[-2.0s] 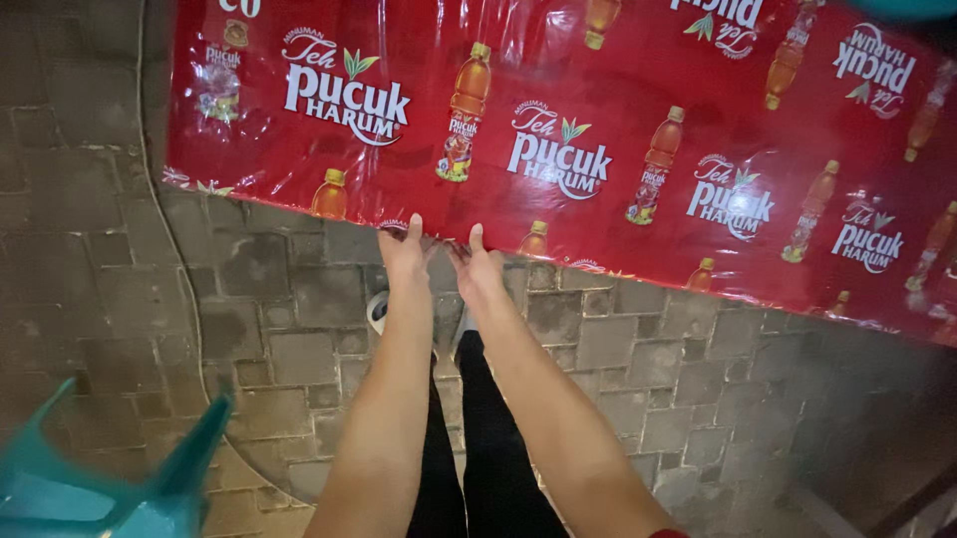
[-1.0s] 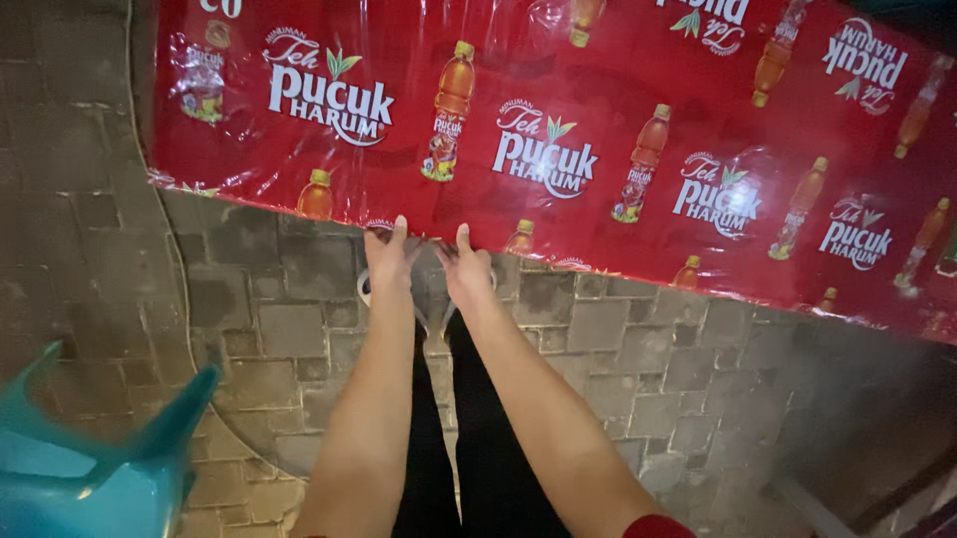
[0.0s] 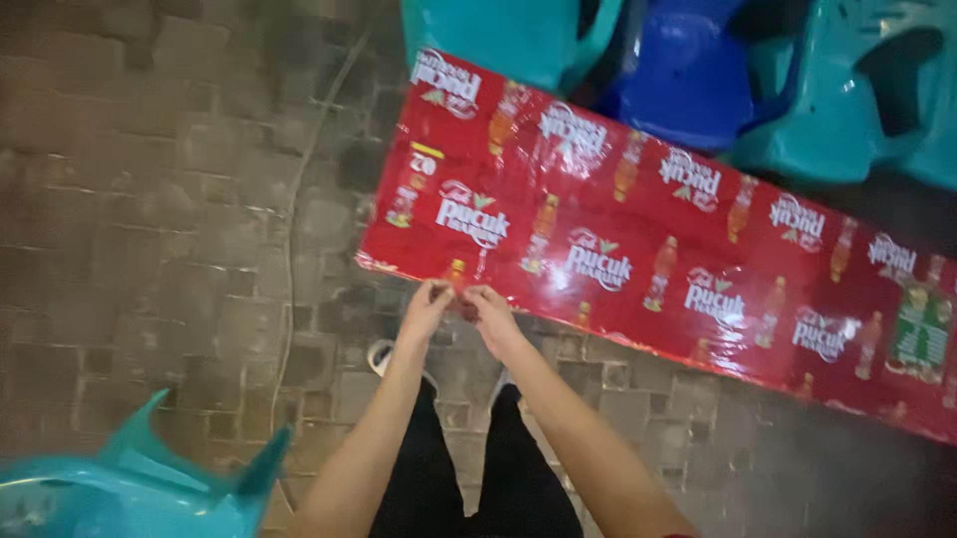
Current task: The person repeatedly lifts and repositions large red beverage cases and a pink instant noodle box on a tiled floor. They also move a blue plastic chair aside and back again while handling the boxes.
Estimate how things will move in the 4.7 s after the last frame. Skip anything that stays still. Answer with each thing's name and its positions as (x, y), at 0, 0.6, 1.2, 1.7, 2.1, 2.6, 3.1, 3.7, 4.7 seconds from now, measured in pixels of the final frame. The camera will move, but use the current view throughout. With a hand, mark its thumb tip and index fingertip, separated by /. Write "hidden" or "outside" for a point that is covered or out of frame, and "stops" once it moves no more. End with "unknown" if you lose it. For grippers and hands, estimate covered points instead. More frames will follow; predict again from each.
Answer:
long red Teh Pucuk table marked 02: (688, 251) (688, 251) (688, 251) (688, 251) (688, 251) (688, 251) (688, 251) (688, 251) (478, 192)
left hand: (453, 288)/(452, 283) (403, 242)/(403, 240) (442, 176)/(440, 174) (437, 139)/(444, 136) (410, 122)/(415, 124) (351, 132)/(359, 134) (328, 134)/(340, 129) (361, 137)/(371, 123) (391, 132)/(394, 120)
right hand: (465, 290)/(462, 290) (437, 250)/(435, 251) (447, 160)/(444, 162) (458, 140)/(456, 138) (428, 117)/(427, 116) (353, 133)/(355, 132) (319, 143)/(324, 145) (345, 154)/(351, 155) (379, 183)/(385, 186)

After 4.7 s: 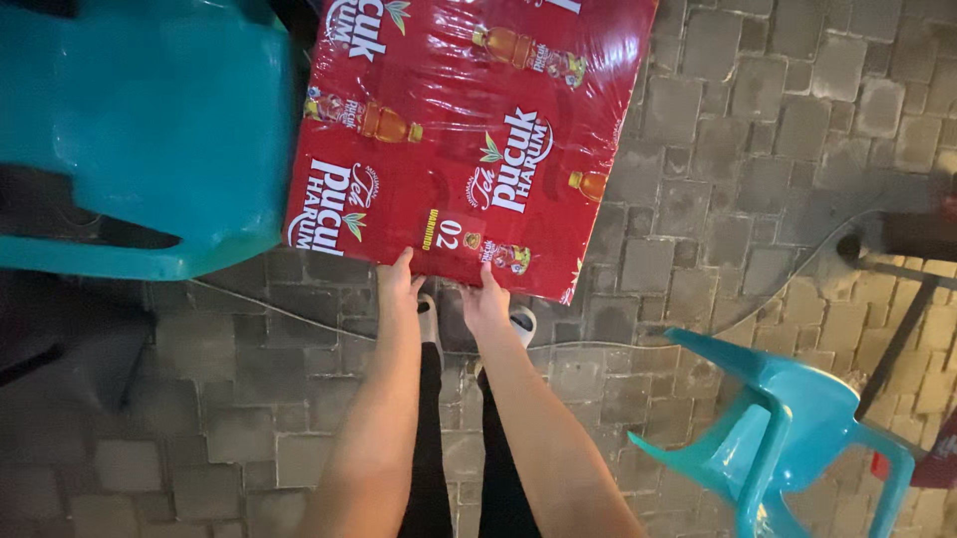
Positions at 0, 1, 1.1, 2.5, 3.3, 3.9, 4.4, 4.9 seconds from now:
long red Teh Pucuk table marked 02: (467, 120) (590, 79) (607, 74) (778, 125) (784, 215) (783, 201) (789, 182) (789, 182)
left hand: (411, 237)/(387, 234) (482, 274)/(460, 273) (493, 279)/(470, 275) (599, 316)/(573, 300) (633, 329)/(606, 322) (627, 317)/(606, 313) (640, 324)/(633, 322) (667, 436)/(659, 425)
right hand: (488, 250)/(483, 242) (583, 292)/(571, 287) (593, 298)/(582, 292) (710, 320)/(695, 302) (711, 326)/(699, 328) (698, 316)/(686, 314) (685, 338)/(685, 331) (701, 446)/(694, 425)

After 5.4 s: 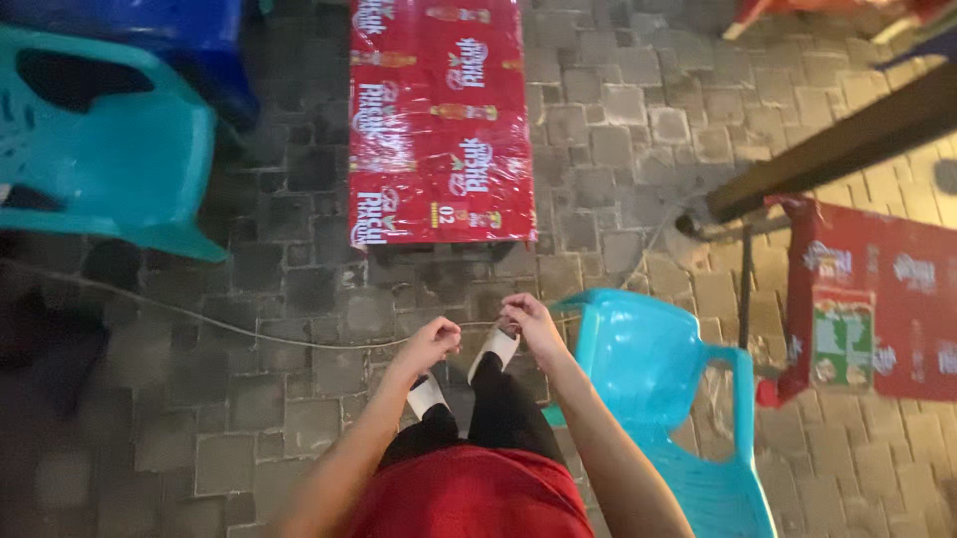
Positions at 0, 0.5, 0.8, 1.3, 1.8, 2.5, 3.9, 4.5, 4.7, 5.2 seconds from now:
left hand: (458, 336)/(459, 333) (538, 310)/(537, 305) (584, 282)/(582, 276) (604, 256)/(604, 251) (634, 170)/(633, 167) (676, 111)/(672, 110) outside outside outside outside
right hand: (509, 309)/(505, 304) (578, 304)/(575, 299) (618, 277)/(616, 274) (636, 248)/(636, 245) (662, 175)/(661, 172) (701, 121)/(696, 121) outside outside outside outside

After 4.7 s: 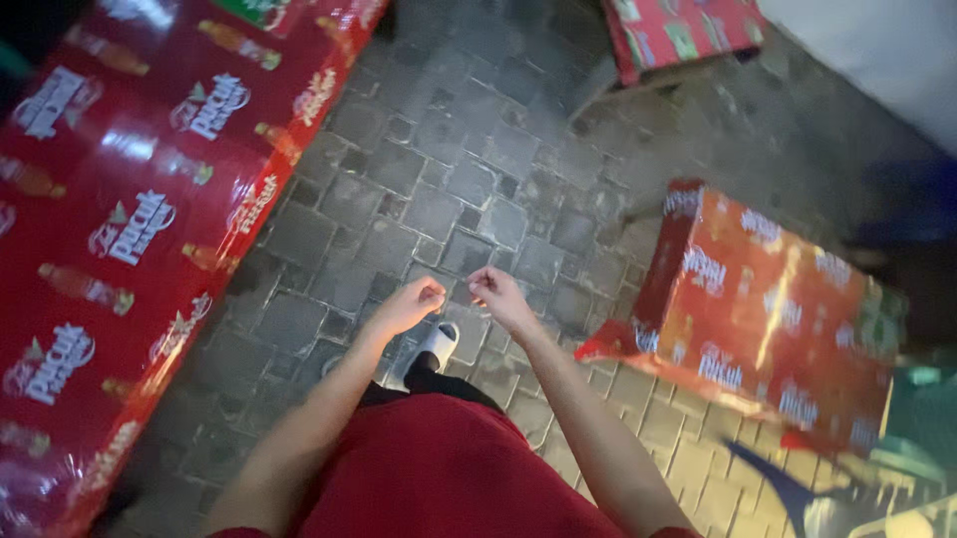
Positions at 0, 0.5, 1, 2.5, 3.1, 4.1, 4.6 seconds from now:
left hand: (443, 300)/(443, 296) (367, 289)/(367, 283) (267, 345)/(269, 339) outside outside outside outside
right hand: (471, 286)/(470, 283) (389, 269)/(385, 264) (289, 311)/(286, 306) outside outside outside outside

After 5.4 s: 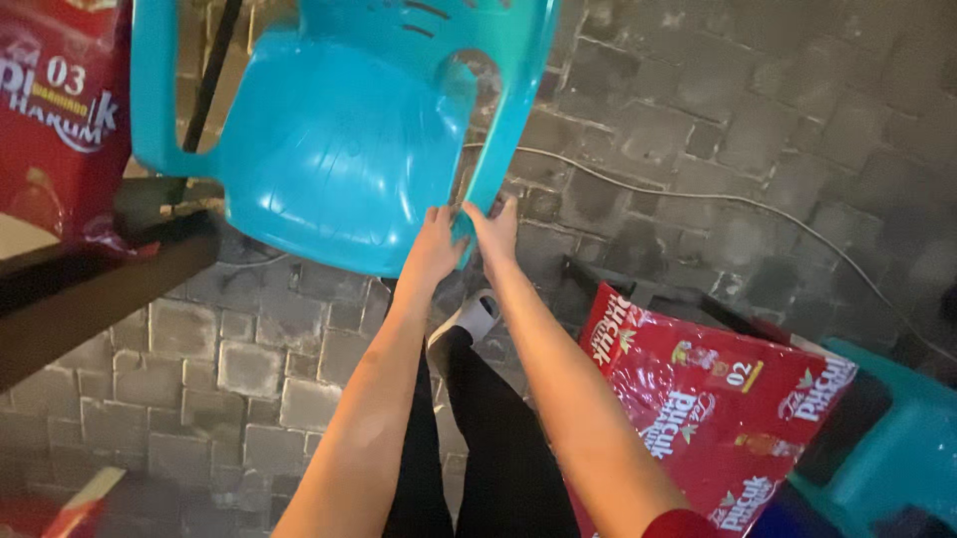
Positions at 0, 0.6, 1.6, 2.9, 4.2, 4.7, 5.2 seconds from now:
long red Teh Pucuk table marked 02: (695, 441) (695, 441) (695, 441) (695, 441) (695, 441) (695, 441) (639, 409)
turquoise plastic armchair: (351, 120) (210, 40) stops
left hand: (472, 234)/(459, 191) (585, 292)/(590, 268) (654, 297)/(660, 283) (939, 394)/(928, 395) (771, 313)/(756, 319) (701, 343)/(711, 340) (723, 352)/(728, 350)
right hand: (456, 183)/(488, 168) (624, 274)/(632, 260) (731, 301)/(733, 295) (910, 415)/(904, 409) (713, 308)/(702, 308) (666, 332)/(657, 326) (641, 335)/(629, 329)

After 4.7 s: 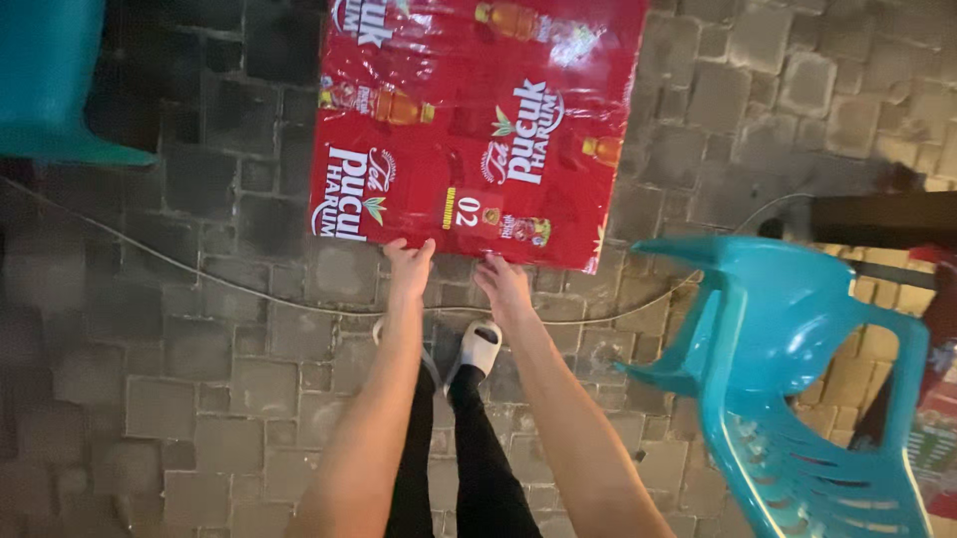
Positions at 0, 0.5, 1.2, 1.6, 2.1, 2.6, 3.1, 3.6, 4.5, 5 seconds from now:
long red Teh Pucuk table marked 02: (476, 120) (474, 129) (495, 131) (478, 134) (501, 133) (457, 178) (480, 219) (474, 256) (452, 339) (468, 364)
left hand: (437, 231)/(411, 225) (401, 218)/(376, 209) (424, 230)/(393, 219) (403, 251)/(377, 238) (424, 267)/(393, 251) (383, 293)/(356, 280) (408, 333)/(380, 314) (405, 367)/(374, 346) (384, 424)/(356, 399) (402, 461)/(374, 439)
right hand: (490, 247)/(488, 243) (507, 234)/(503, 227) (531, 240)/(543, 232) (514, 263)/(523, 253) (537, 273)/(551, 260) (496, 305)/(504, 292) (517, 339)/(520, 324) (515, 373)/(518, 358) (495, 420)/(484, 409) (500, 464)/(506, 447)

